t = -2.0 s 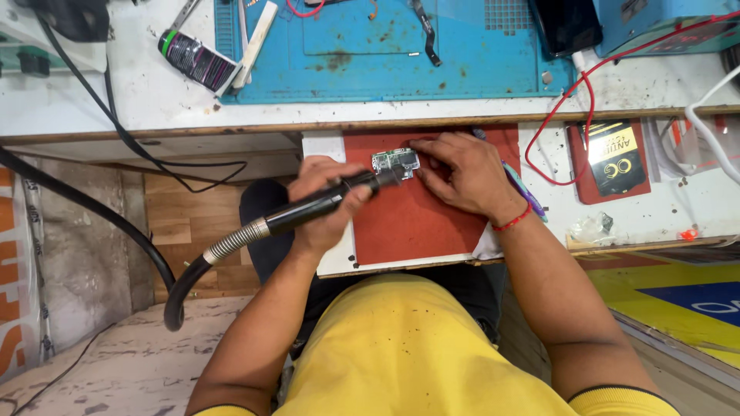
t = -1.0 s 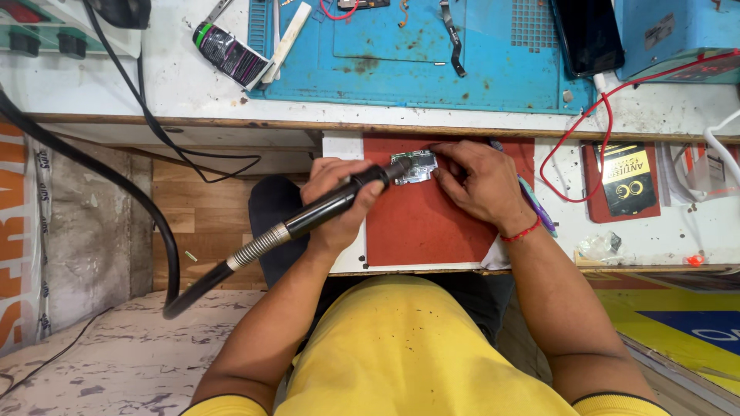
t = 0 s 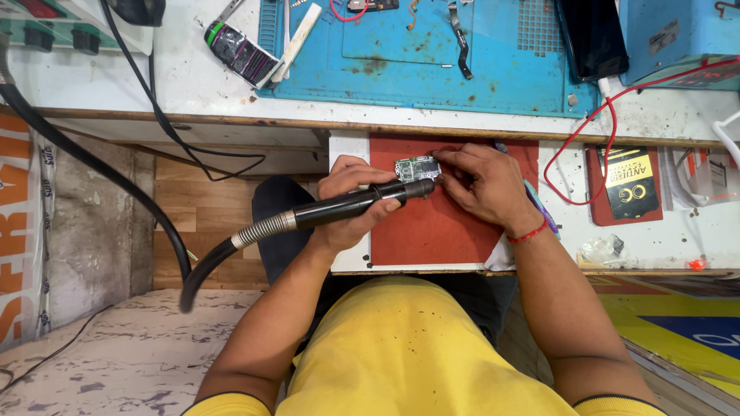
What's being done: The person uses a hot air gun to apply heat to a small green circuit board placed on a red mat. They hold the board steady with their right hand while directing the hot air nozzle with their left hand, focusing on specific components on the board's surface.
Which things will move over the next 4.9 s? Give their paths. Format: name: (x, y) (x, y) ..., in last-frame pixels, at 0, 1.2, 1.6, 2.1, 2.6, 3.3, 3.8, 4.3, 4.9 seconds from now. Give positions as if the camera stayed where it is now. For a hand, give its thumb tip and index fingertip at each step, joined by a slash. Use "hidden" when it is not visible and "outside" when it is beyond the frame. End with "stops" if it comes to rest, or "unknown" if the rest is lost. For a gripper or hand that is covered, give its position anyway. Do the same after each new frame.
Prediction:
black hot air gun with hose: (338, 208) (326, 195) (316, 194) (321, 235) (336, 246) (348, 260) (337, 254) stops
left hand: (397, 199)/(387, 175) (388, 182)/(380, 167) (376, 178)/(368, 163) (384, 210)/(370, 193) (393, 215)/(373, 196) (403, 227)/(381, 204) (395, 219)/(370, 201) (401, 228)/(378, 204) (391, 215)/(370, 197)

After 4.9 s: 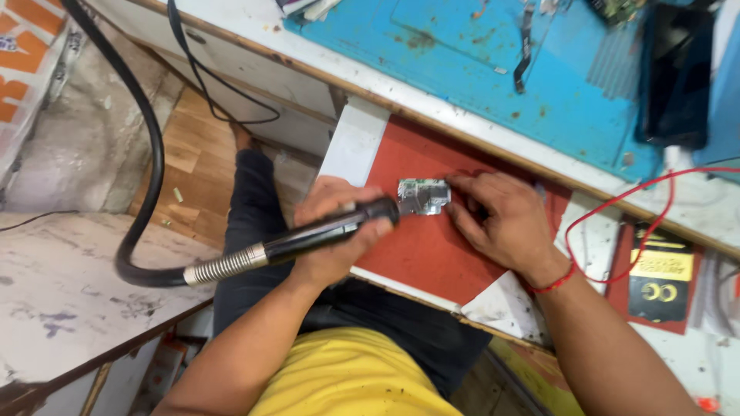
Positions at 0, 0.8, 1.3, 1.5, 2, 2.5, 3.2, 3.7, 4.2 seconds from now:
black hot air gun with hose: (314, 236) (326, 250) (321, 247) (323, 246) (317, 239) (315, 236) (316, 236) (323, 245) (324, 248)
left hand: (389, 219)/(373, 192) (401, 247)/(385, 204) (398, 241)/(380, 196) (402, 236)/(379, 193) (400, 234)/(379, 194) (400, 238)/(382, 194) (397, 241)/(383, 201) stops

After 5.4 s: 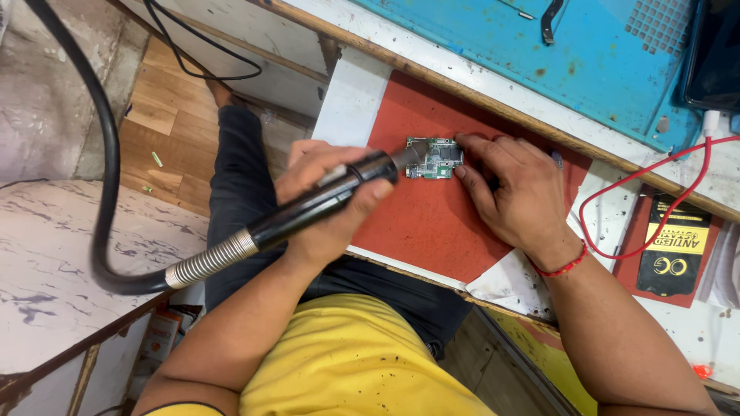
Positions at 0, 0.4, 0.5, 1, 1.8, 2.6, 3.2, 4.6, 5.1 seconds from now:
black hot air gun with hose: (304, 211) (319, 221) (307, 203) (308, 207) (308, 211) (303, 187) (314, 198) (319, 214) (316, 207)
right hand: (458, 169)/(461, 139) (463, 164)/(467, 134) (462, 163)/(466, 132) (467, 158)/(469, 129) (462, 159)/(465, 129) (460, 153)/(462, 123) (460, 152)/(462, 122) (459, 166)/(461, 133) (462, 165)/(464, 135)

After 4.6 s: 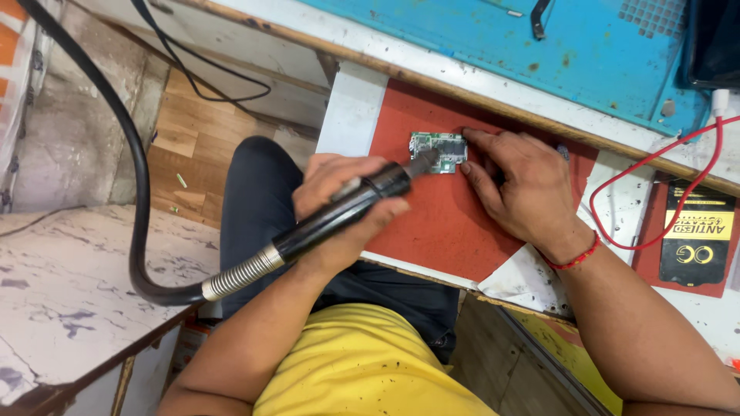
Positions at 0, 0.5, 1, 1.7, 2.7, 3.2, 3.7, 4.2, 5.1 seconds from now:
black hot air gun with hose: (327, 221) (324, 215) (327, 211) (325, 214) (340, 219) (344, 222) (333, 218) (329, 214) (341, 224)

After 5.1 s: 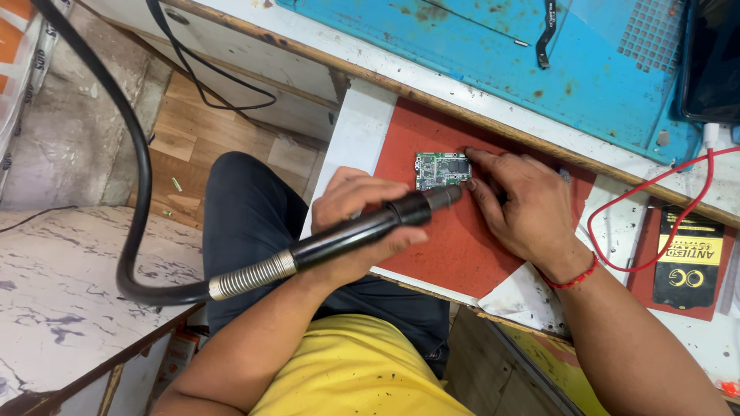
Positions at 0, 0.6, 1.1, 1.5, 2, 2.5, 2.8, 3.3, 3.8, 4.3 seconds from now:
black hot air gun with hose: (345, 237) (332, 224) (342, 233) (333, 226) (335, 234) (340, 238) (331, 228) (324, 223) (320, 223) (337, 234)
left hand: (417, 230)/(396, 185) (417, 225)/(393, 181) (418, 232)/(394, 187) (415, 230)/(392, 182) (414, 232)/(393, 188) (414, 229)/(391, 185) (410, 215)/(385, 178) (409, 221)/(386, 184) (404, 221)/(382, 184) (414, 231)/(391, 188)

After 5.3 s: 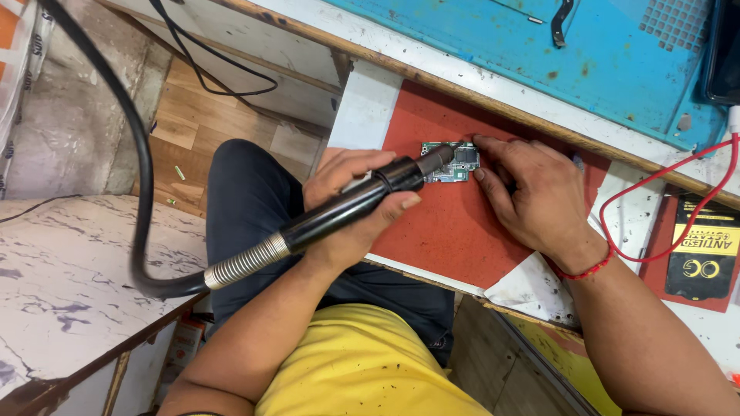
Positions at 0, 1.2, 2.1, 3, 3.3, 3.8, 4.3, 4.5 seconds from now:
left hand: (423, 213)/(398, 167) (414, 210)/(395, 181) (410, 195)/(385, 162) (408, 191)/(384, 161) (420, 210)/(396, 174) (419, 210)/(395, 170) (414, 194)/(384, 161) (416, 192)/(386, 161)

